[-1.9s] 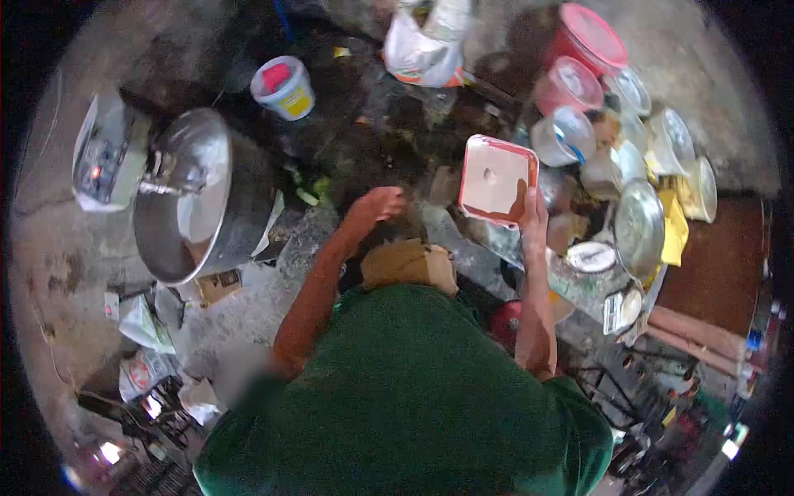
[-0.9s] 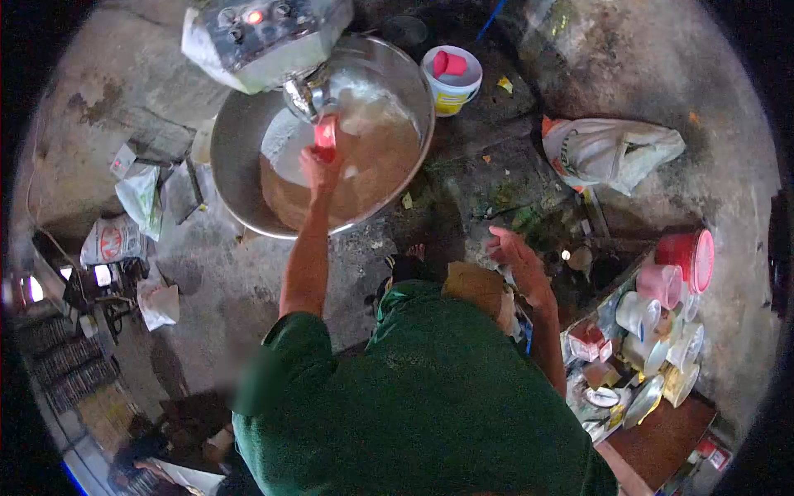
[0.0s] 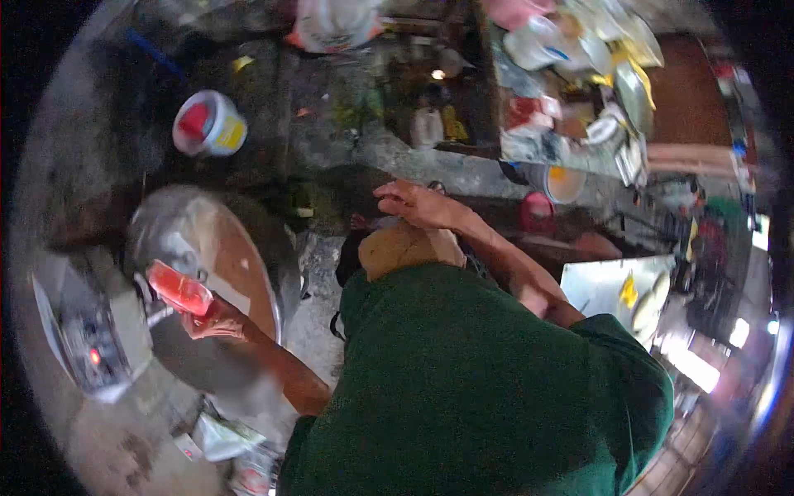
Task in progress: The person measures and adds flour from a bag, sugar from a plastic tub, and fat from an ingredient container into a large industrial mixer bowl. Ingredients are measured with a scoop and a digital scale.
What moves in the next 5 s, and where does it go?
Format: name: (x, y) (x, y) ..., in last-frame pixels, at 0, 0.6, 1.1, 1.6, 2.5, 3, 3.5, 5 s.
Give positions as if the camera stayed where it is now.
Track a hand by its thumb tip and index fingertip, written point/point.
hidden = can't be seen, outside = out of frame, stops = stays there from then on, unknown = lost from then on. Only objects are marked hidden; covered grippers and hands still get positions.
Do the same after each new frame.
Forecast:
square red plastic tub: (180, 289) (541, 105) (559, 106) stops
blue plastic spoon: (557, 53) (557, 53) (557, 53) (557, 53) (540, 42) (557, 45) (581, 34) outside
left hand: (201, 287)/(189, 313) (541, 86)/(524, 66) (553, 93)/(541, 81) (553, 89)/(541, 74) (353, 129)/(348, 129) (395, 178)/(393, 179) outside outside
right hand: (385, 206)/(381, 194) (569, 101)/(553, 99) (568, 105)/(565, 106) (563, 104)/(560, 104) (546, 49)/(553, 49) (571, 71)/(572, 69) (582, 55)/(584, 61) (586, 2)/(584, 9)

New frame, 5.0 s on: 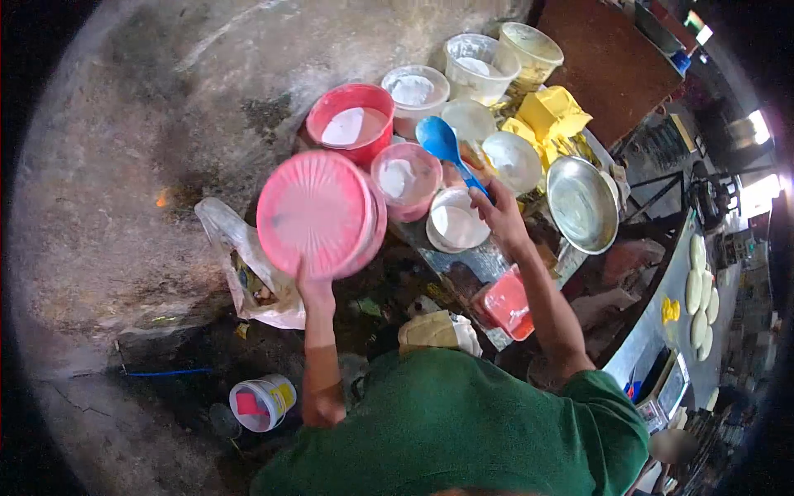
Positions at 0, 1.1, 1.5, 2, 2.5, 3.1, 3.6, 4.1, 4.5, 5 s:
blue plastic spoon: (452, 154) (358, 129) (359, 121) (394, 128) (517, 272) (548, 336) (577, 323) (500, 187) (371, 109) (377, 113)
round pink lid: (318, 215) (277, 263) (273, 268) (325, 369) (370, 446) (408, 495) (404, 495) (378, 446) (365, 441) (363, 439)
left hand: (302, 256)/(310, 243) (287, 306)/(277, 296) (277, 309)/(275, 300) (345, 410)/(322, 393) (392, 473)/(374, 454) outside outside (386, 466)/(380, 456) (390, 460)/(377, 454) (382, 463)/(376, 454)
right hand: (474, 190)/(476, 199) (364, 128)/(368, 133) (377, 127)/(374, 136) (405, 137)/(404, 144) (545, 283)/(539, 289) (560, 352)/(556, 340) (580, 331)/(574, 322) (519, 202)/(511, 200) (377, 109)/(382, 108) (358, 128)/(359, 127)

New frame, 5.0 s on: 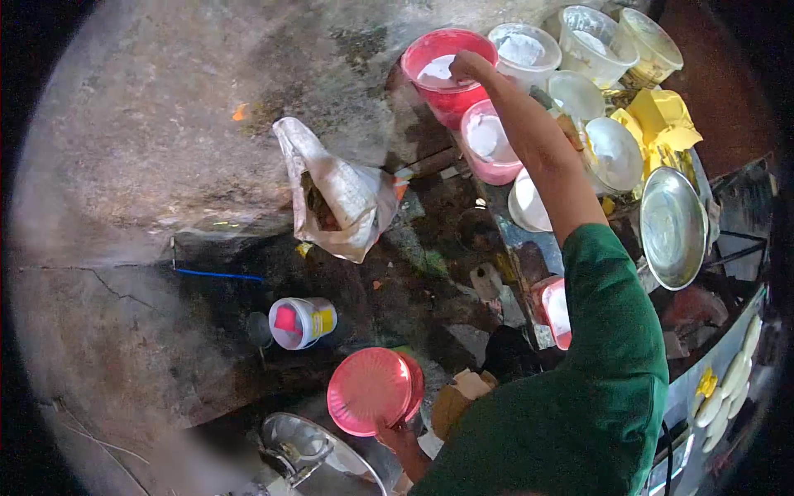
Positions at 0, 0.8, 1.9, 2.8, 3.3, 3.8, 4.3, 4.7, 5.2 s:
blue plastic spoon: (475, 60) (484, 70) (595, 362) (634, 335) (638, 299) (603, 316) (608, 399) (597, 475) (595, 482)
round pink lid: (371, 391) (376, 397) (416, 447) (439, 384) (432, 196) (437, 65) (448, 57) stops
left hand: (378, 419)/(377, 408) (378, 423)/(380, 409) (423, 463)/(408, 459) (435, 411)/(429, 396) (413, 244)/(408, 225) (429, 79)/(438, 77) (422, 213)/(430, 210) (450, 384)/(450, 379) (481, 399)/(481, 390)
right hand: (457, 75)/(458, 74) (503, 75)/(503, 84) (597, 383)/(598, 371) (635, 361)/(632, 348) (637, 343)/(635, 326) (590, 362)/(594, 346) (589, 432)/(595, 416) (579, 491)/(584, 483) (575, 495)/(580, 491)

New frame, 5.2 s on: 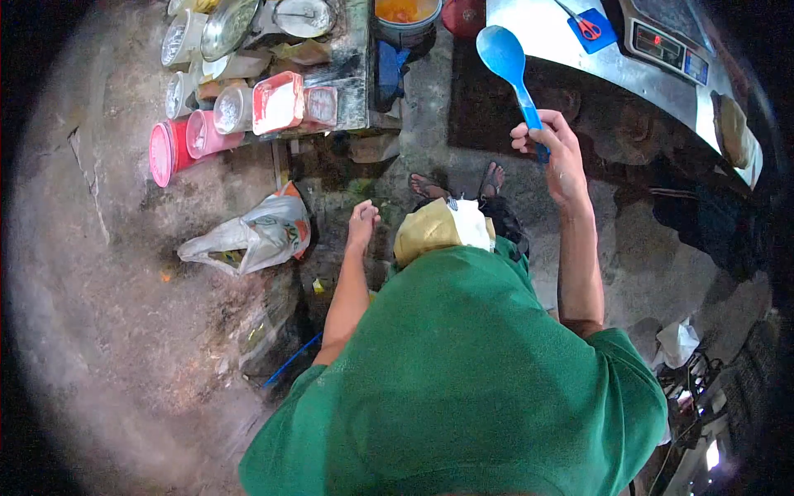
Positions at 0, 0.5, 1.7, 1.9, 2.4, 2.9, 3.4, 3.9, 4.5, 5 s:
blue plastic spoon: (516, 86) (498, 45) outside outside (172, 35) (188, 49) (167, 35) (161, 34) (235, 98) (249, 76)
left hand: (371, 207)/(370, 203) (377, 226)/(379, 225) (354, 197)/(358, 191) (376, 176)/(381, 170) (382, 129)/(389, 125) (392, 122)/(401, 119) (368, 144)/(377, 147) (412, 171)/(415, 169) (401, 220)/(405, 217) (410, 218)/(413, 217)
right hand: (534, 130)/(532, 119) (523, 95)/(519, 80) outside outside (174, 29)/(175, 29) (193, 44)/(194, 44) (168, 31)/(169, 31) (166, 19)/(168, 20) (262, 72)/(246, 80) (276, 57)/(271, 60)

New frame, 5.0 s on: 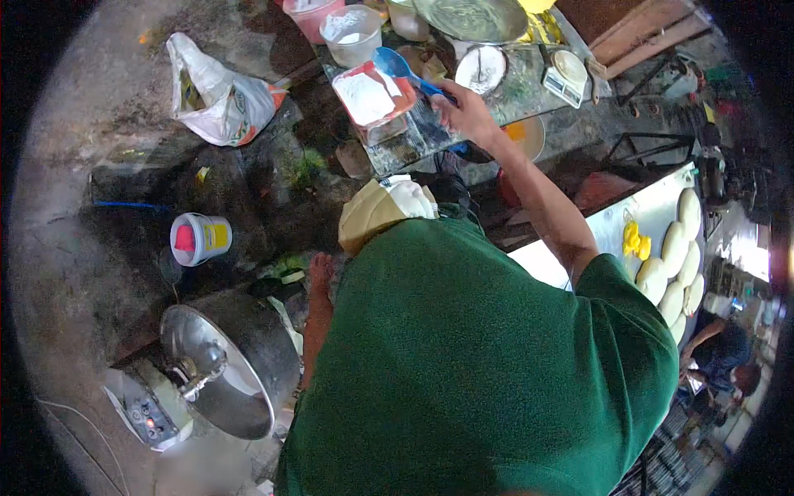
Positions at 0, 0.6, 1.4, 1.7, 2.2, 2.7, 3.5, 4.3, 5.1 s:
blue plastic spoon: (408, 74) (427, 18) outside outside outside outside (402, 79) (430, 68) outside
left hand: (322, 250)/(324, 250) (287, 219)/(296, 220) (369, 211)/(371, 212) (381, 219)/(381, 221) (404, 224)/(408, 227) (379, 213)/(391, 214) (354, 265)/(356, 264) (333, 246)/(333, 247) (373, 193)/(376, 194)
right hand: (439, 103)/(432, 93) (463, 36)/(455, 41) outside outside outside outside (438, 102)/(430, 93) (462, 85)/(451, 83) outside

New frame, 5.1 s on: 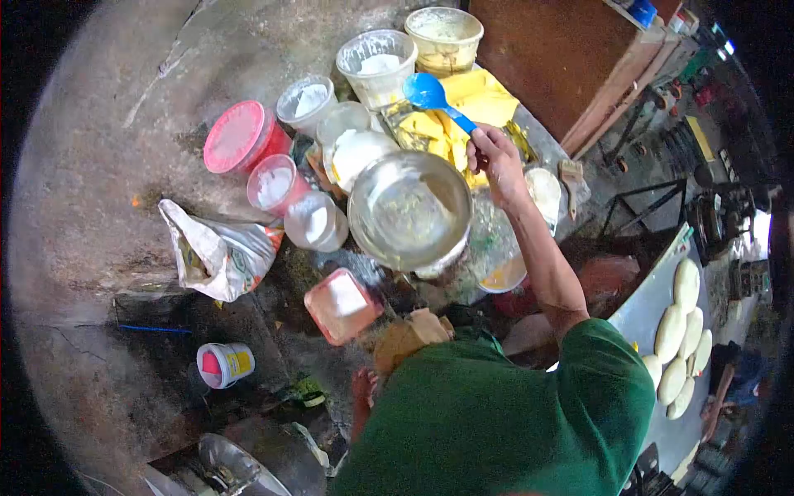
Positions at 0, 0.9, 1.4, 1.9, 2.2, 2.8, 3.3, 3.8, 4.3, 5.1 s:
blue plastic spoon: (444, 107) (449, 23) (439, 41) (443, 34) (450, 25) (397, 65) (326, 303) (338, 321) (359, 277) (451, 21)
left hand: (363, 367)/(367, 365) (385, 388)/(387, 389) (395, 395)/(393, 394) (378, 394)/(387, 395) (386, 382)/(391, 385) (372, 377)/(376, 378) (358, 405)/(363, 402) (362, 421)/(369, 418) (353, 380)/(359, 378) (371, 383)/(375, 381)
right hand: (479, 131)/(467, 130) (455, 26)/(455, 24) (443, 39)/(451, 39) (453, 24)/(450, 29) (466, 24)/(463, 27) (438, 57)/(435, 62) (357, 290)/(355, 291) (405, 341)/(370, 334) (409, 296)/(397, 285) (465, 22)/(466, 23)

